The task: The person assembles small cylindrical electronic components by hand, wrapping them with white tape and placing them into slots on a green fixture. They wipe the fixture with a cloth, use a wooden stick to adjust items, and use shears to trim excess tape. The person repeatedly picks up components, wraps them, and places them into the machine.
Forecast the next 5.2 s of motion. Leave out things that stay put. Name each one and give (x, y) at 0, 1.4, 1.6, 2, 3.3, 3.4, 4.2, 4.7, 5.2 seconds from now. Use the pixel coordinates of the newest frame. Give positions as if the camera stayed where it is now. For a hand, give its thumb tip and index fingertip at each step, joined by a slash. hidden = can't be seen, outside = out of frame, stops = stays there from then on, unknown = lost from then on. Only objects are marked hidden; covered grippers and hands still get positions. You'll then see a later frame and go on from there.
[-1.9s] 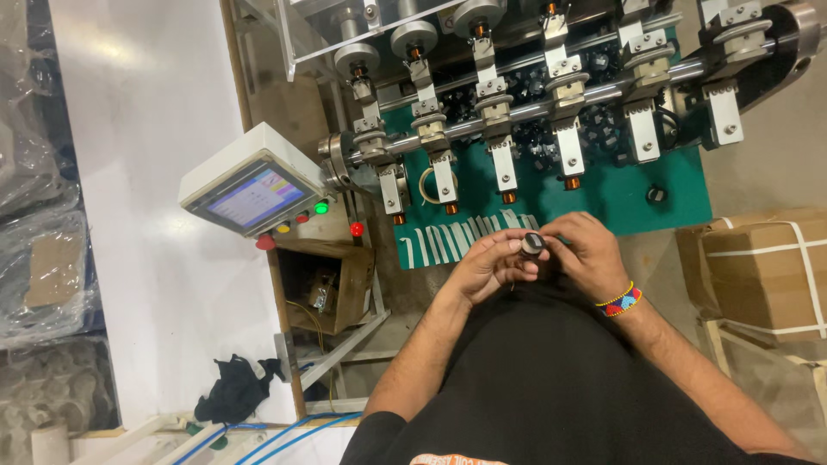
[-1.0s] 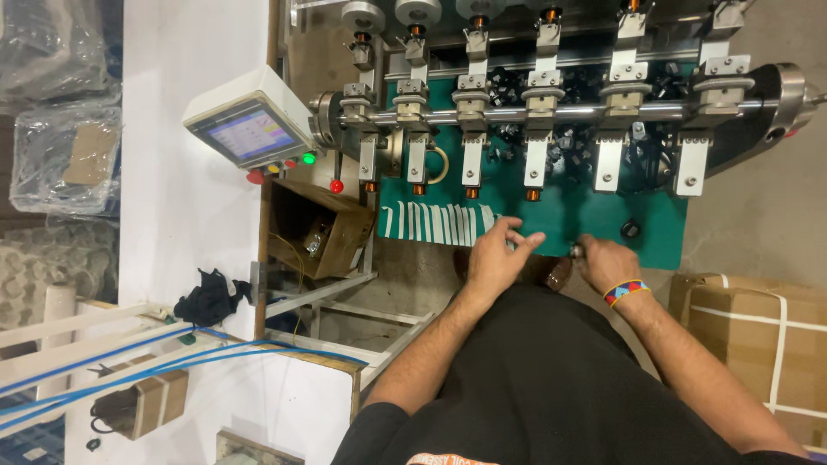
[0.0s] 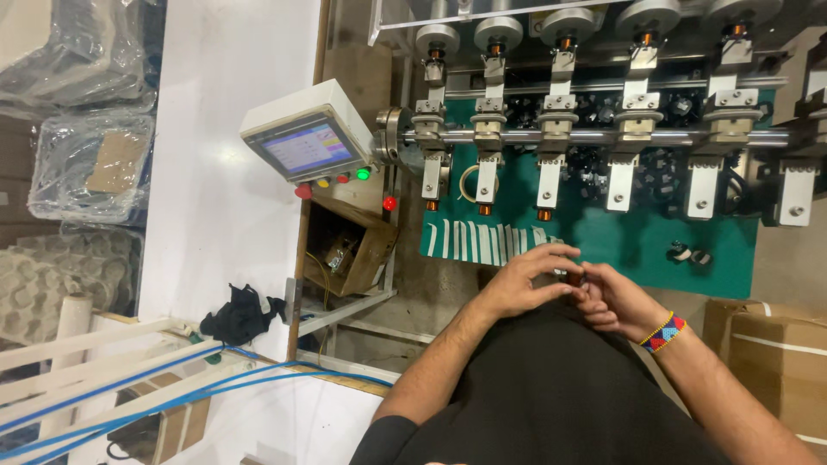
small copper coil on black bobbin: (570, 275) (609, 283) (611, 247) (616, 249) (571, 260) (580, 263) (620, 264) (593, 265) (564, 263)
white tape strip: (554, 242) (554, 242) hidden hidden (575, 284) (583, 288) (608, 268) (595, 266) hidden
left hand: (569, 292)/(580, 269) (595, 289)/(603, 271) (601, 257)/(601, 236) (607, 262)/(601, 236) (566, 276)/(583, 250) (574, 279)/(590, 257) (595, 268)/(599, 254) (581, 284)/(584, 240) (566, 280)/(572, 229)
right hand: (587, 260)/(582, 294) (612, 260)/(608, 267) (622, 278)/(616, 285) (622, 273)/(618, 278) (579, 263)/(585, 245) (588, 274)/(596, 249) (643, 265)/(639, 263) (614, 261)/(608, 248) (579, 263)/(580, 254)

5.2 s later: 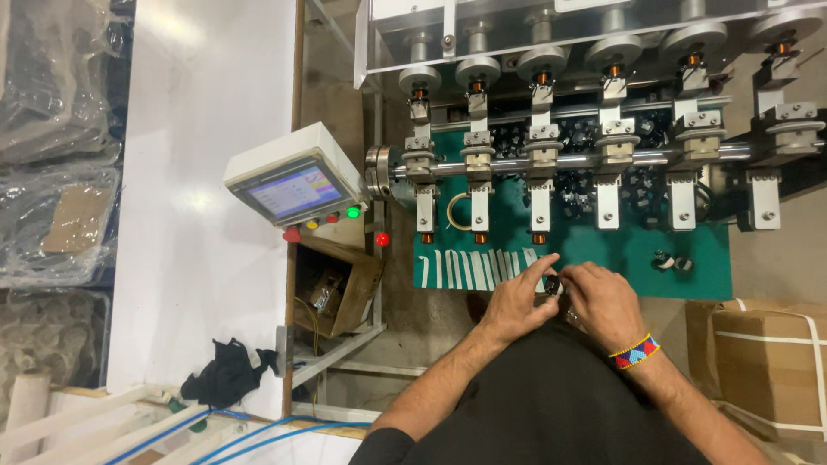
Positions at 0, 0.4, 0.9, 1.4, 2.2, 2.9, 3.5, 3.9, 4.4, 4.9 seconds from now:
small copper coil on black bobbin: (552, 284) (548, 287) (648, 268) stops
small copper coil on black bobbin: (539, 238) (539, 238) (539, 238) (539, 238) (530, 288) (554, 288) (574, 272) (513, 275) (508, 272) (553, 276)
white tape strip: hidden hidden (546, 270) (546, 270) (546, 270) (546, 270) (546, 270) (546, 270) (530, 305) (562, 301)
left hand: (555, 300)/(554, 250) (560, 297)/(560, 277) (526, 242)/(518, 226) (496, 246)/(491, 244) (524, 300)/(525, 278) (542, 293)/(551, 273) (564, 286)/(560, 264) (510, 287)/(502, 269) (515, 288)/(508, 260) (555, 291)/(560, 264)
right hand: (564, 282)/(564, 273) (561, 302)/(560, 282) (639, 266)/(648, 251) (581, 294)/(576, 280) (544, 274)/(540, 302) (569, 278)/(560, 283) (565, 316)/(565, 318) (550, 276)/(553, 258) (540, 294)/(539, 288) (566, 292)/(567, 271)

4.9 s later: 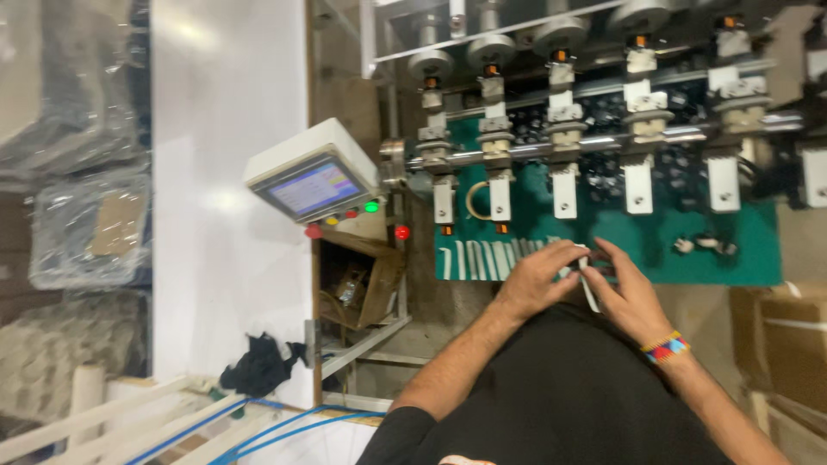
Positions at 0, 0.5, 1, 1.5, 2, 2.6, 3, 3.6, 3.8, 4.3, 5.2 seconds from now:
small copper coil on black bobbin: (578, 261) (607, 266) (637, 283) (637, 275) (633, 260) (670, 234) stops
small copper coil on black bobbin: (501, 229) (501, 229) (501, 229) (501, 229) (501, 229) (501, 229) (501, 257) (573, 281) (594, 262) (607, 250) (570, 262)
white tape strip: (588, 287) (601, 268) (637, 285) hidden hidden hidden hidden hidden hidden hidden hidden
left hand: (580, 276)/(585, 248) (585, 265)/(594, 252) (625, 297)/(618, 241) (623, 293)/(607, 242) (527, 234)/(500, 216) (488, 245)/(492, 244) (496, 274)/(492, 252) (568, 294)/(578, 266) (587, 275)/(583, 247) (587, 267)/(577, 240) (563, 275)/(559, 247)
right hand: (593, 276)/(593, 254) (623, 262)/(621, 255) (635, 270)/(625, 264) (644, 274)/(633, 259) (630, 260)/(635, 252) (527, 248)/(525, 236) (525, 248)/(519, 268) (583, 262)/(572, 287) (604, 277)/(612, 277) (636, 301)/(626, 302) (565, 305)/(569, 306)

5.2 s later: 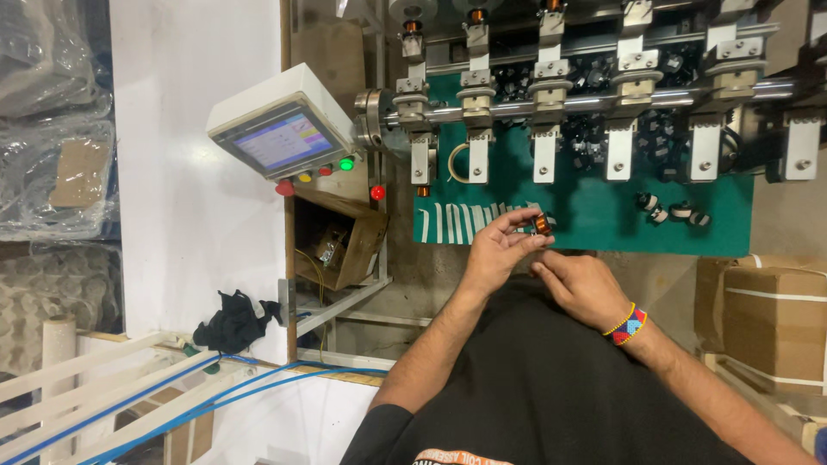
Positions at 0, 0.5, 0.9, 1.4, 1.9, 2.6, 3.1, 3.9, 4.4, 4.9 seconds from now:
small copper coil on black bobbin: (541, 225) (478, 238) (491, 239) (606, 223) (567, 207) (523, 233) (522, 239) (604, 243) (643, 216) (643, 216)
white tape strip: (532, 216) (532, 216) (530, 224) (603, 256) (564, 235) (522, 238) (528, 239) hidden hidden hidden
left hand: (537, 239)/(536, 211) (490, 251)/(487, 226) (498, 255)/(495, 230) (582, 244)/(592, 201) (555, 226)/(552, 197) (512, 236)/(526, 227) (516, 259)/(523, 210) (542, 223)/(526, 219) (405, 186)/(400, 180) (453, 217)/(459, 213)
right hand: (536, 269)/(541, 269) (547, 224)/(552, 205) (533, 230)/(532, 226) (598, 227)/(599, 205) (601, 260)/(596, 268) (553, 236)/(551, 230) (554, 233)/(553, 223) (615, 251)/(606, 236) (578, 236)/(582, 229) (439, 188)/(435, 197)

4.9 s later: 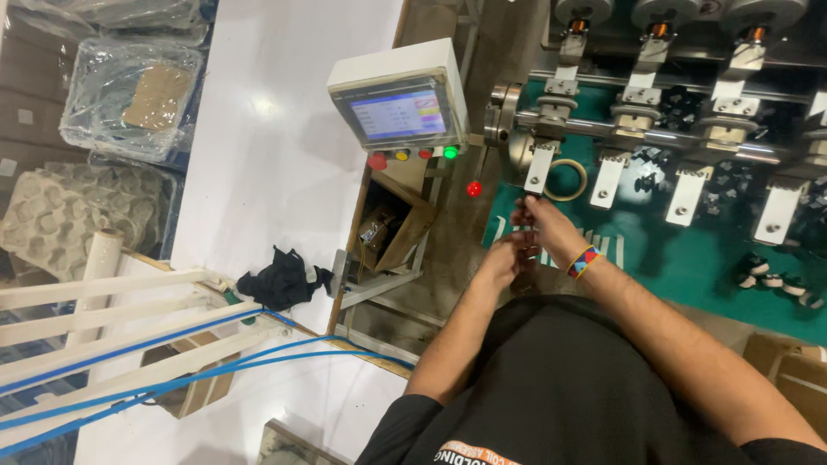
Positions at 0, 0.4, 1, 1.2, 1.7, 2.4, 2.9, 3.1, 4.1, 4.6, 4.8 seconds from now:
small copper coil on black bobbin: (530, 200) (538, 248) (675, 259) (695, 302) (695, 268) (591, 268) (665, 271) (656, 267) (759, 328) (815, 340) (816, 350)
white tape strip: (619, 251) (619, 251) (619, 251) (619, 251) (619, 251) (619, 251) (629, 299) (631, 281) (690, 307) hidden hidden
left hand: (533, 231)/(540, 228) (530, 250)/(534, 235) (636, 258)/(647, 239) (641, 302)/(652, 282) (646, 273)/(640, 250) (580, 280)/(576, 249) (631, 286)/(658, 265) (629, 280)/(641, 257) (697, 325)/(714, 268) (714, 319)/(713, 305) (716, 326)/(710, 324)
right hand: (532, 199)/(522, 206) (555, 240)/(553, 268) (657, 290)/(644, 300) (688, 276)/(680, 279) (638, 306)/(637, 322) (615, 261)/(615, 255) (646, 284)/(657, 258) (632, 304)/(621, 299) (713, 300)/(709, 295) (770, 342)/(762, 315) (765, 346)/(762, 327)

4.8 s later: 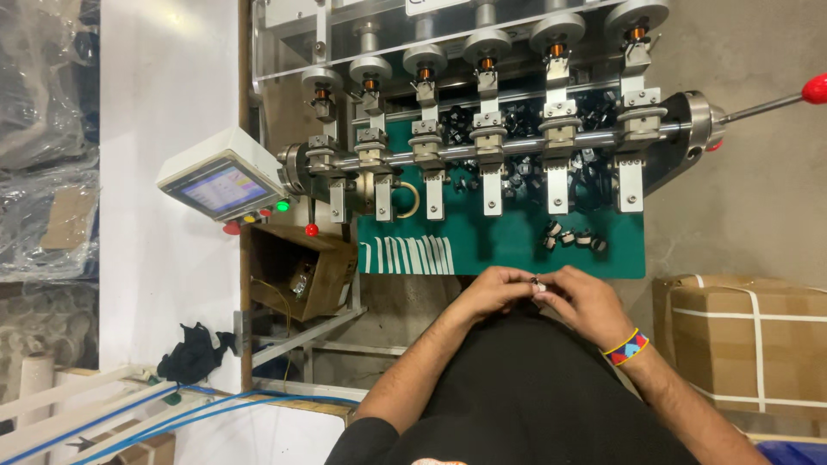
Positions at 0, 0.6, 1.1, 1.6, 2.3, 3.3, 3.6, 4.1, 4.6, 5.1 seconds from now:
small copper coil on black bobbin: (538, 288) (521, 261) (538, 264) hidden hidden hidden hidden hidden hidden hidden
handful of empty black bobbins: hidden hidden hidden hidden hidden (482, 264) (490, 254) (524, 267) (545, 279) (524, 270)
empty black bobbin: hidden hidden hidden hidden hidden (507, 251) (528, 246) (540, 246) (581, 252) (618, 220)
left hand: (533, 288)/(538, 287) (525, 267)/(528, 258) (510, 234)/(496, 214) (500, 198)/(502, 167) (493, 204)/(489, 181) (494, 238)/(512, 248) (494, 226)/(514, 242) (528, 237)/(546, 252) (543, 246)/(565, 260) (528, 261)/(536, 248)
right hand: (541, 294)/(540, 279) (521, 262)/(521, 254) (531, 270)/(541, 263) (546, 300)/(561, 289) (550, 348)/(557, 346) (503, 257)/(518, 245) (518, 248)/(528, 240) (547, 252)/(537, 232) (575, 258)/(576, 242) (624, 217)/(612, 219)

